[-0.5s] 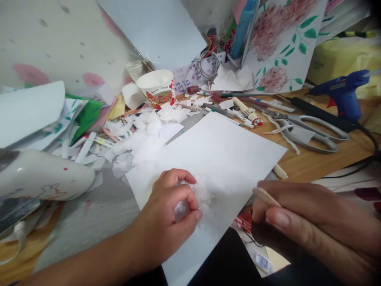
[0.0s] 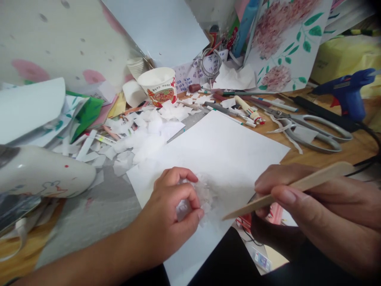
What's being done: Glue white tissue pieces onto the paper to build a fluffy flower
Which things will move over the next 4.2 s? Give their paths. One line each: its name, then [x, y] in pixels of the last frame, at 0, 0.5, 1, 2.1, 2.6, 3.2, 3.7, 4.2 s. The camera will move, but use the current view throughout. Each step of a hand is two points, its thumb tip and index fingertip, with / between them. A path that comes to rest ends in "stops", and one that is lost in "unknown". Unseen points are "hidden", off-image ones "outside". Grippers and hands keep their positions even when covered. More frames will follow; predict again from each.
wooden craft stick: [292, 189] [266, 209] [305, 194] [289, 233] [223, 242] [297, 211] [274, 220] [279, 220]
left hand: [196, 208]/[196, 215] [196, 210]/[196, 216] [193, 214]/[198, 214] [187, 210]/[191, 219] [186, 210]/[192, 217] [193, 217]/[203, 213] [192, 210]/[201, 224] [191, 214]/[208, 227]
right hand: [265, 197]/[259, 200] [241, 212]/[241, 220] [269, 192]/[268, 211] [268, 237]/[256, 248] [250, 268]/[233, 265] [271, 204]/[268, 224] [255, 223]/[248, 239] [259, 221]/[249, 233]

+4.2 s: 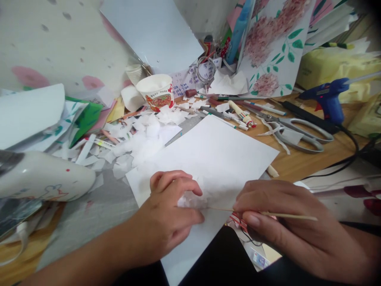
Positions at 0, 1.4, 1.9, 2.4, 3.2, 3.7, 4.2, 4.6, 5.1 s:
wooden craft stick: [262, 213] hidden hidden [234, 172] [208, 180] [241, 230] [187, 227] stops
fluffy white tissue flower: [192, 199] [165, 197] stops
small white tissue piece: hidden hidden [136, 141] [156, 163] [181, 200] [178, 197] [175, 205] hidden hidden
left hand: [188, 213]/[203, 224] [132, 148]/[130, 145] [138, 141]/[136, 140] [152, 161]/[152, 165] [176, 203]/[171, 209] [168, 212]/[162, 220] [170, 210]/[159, 218] [159, 181]/[153, 189] [138, 149]/[140, 149]

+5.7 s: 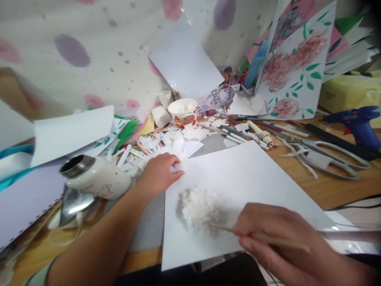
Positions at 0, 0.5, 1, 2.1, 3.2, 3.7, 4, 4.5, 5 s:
wooden craft stick: [260, 237] [279, 207] [287, 266] [307, 237] [267, 273] [273, 271] [259, 251] [243, 228] [250, 221]
small white tissue piece: [179, 166] [179, 165] [203, 204] [206, 216] [237, 244] [234, 234] [230, 237] [223, 233] [223, 239]
left hand: [181, 171]/[178, 166] [174, 167]/[177, 168] [200, 203]/[198, 208] [200, 213]/[200, 219] [228, 239]/[230, 248] [228, 230]/[219, 253] [223, 232]/[218, 252] [212, 235]/[210, 249] [211, 241]/[207, 257]
right hand: [242, 239]/[246, 256] [259, 201]/[261, 223] [270, 266]/[258, 267] [286, 229]/[286, 252] outside outside unknown

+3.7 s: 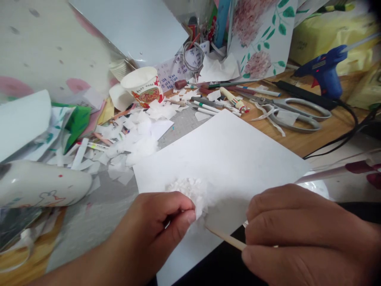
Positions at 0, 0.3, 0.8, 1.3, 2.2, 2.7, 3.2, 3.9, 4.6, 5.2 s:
wooden craft stick: [232, 241] [222, 223] [210, 202] [208, 198] [211, 194] [214, 196] [208, 234] [198, 229] [234, 218] [231, 223]
fluffy white tissue flower: [188, 194] [188, 194] [188, 194] [188, 194] [188, 194] [188, 194] [188, 194] [163, 203] stops
small white tissue piece: [199, 211] [196, 215] [187, 214] [184, 221] [185, 224] [186, 222] [186, 212] hidden hidden hidden
left hand: [192, 210]/[183, 235] [188, 212]/[183, 233] [175, 218]/[174, 234] [175, 224]/[172, 241] [177, 225]/[178, 229] [177, 220]/[174, 231] [177, 213]/[173, 225] [160, 181]/[162, 176] [168, 196]/[166, 182] [165, 195]/[166, 182]

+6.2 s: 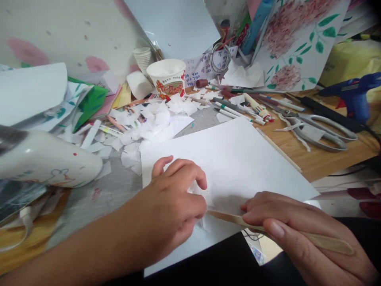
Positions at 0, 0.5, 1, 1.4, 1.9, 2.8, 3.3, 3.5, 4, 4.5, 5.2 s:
wooden craft stick: [280, 231] [266, 227] [274, 217] [280, 226] [263, 237] [263, 186] [223, 252] [273, 265] [289, 248] [277, 227] [280, 216]
fluffy white tissue flower: [198, 195] [196, 198] [193, 204] [194, 205] [191, 209] [188, 206] [182, 201] [182, 201] [193, 204] [192, 199] [189, 204]
left hand: [187, 209]/[195, 223] [191, 212]/[191, 228] [188, 213]/[194, 217] [189, 215]/[190, 223] [187, 216]/[189, 225] [187, 219]/[189, 223] [176, 163]/[183, 164] [174, 163]/[182, 163] [195, 241]/[202, 226] [181, 224]/[194, 230] [180, 240]/[192, 234]
right hand: [257, 220]/[242, 222] [247, 226]/[235, 230] [262, 208]/[247, 214] [265, 218]/[252, 218] [234, 222]/[231, 244] [223, 175]/[229, 208] [247, 282]/[225, 280] [245, 253]/[233, 263] [254, 240]/[240, 247] [249, 217]/[241, 231] [249, 211]/[249, 231]

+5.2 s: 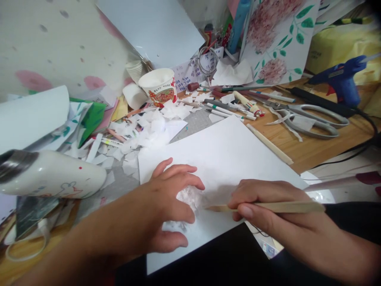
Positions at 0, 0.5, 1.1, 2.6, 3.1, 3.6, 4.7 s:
wooden craft stick: [266, 207] [283, 177] [231, 167] stops
fluffy white tissue flower: [188, 204] [185, 200] [189, 203] [186, 212] [187, 208] [189, 205] [192, 203]
blue hot glue gun: [342, 78] [342, 78] [342, 78] [342, 78] [332, 77] [321, 215] [239, 243]
left hand: [181, 238]/[190, 231] [181, 221]/[188, 219] [194, 235]/[203, 210] [185, 252]/[207, 204] unknown
right hand: [237, 205]/[237, 223] [249, 174]/[240, 177] [346, 139]/[322, 138] unknown

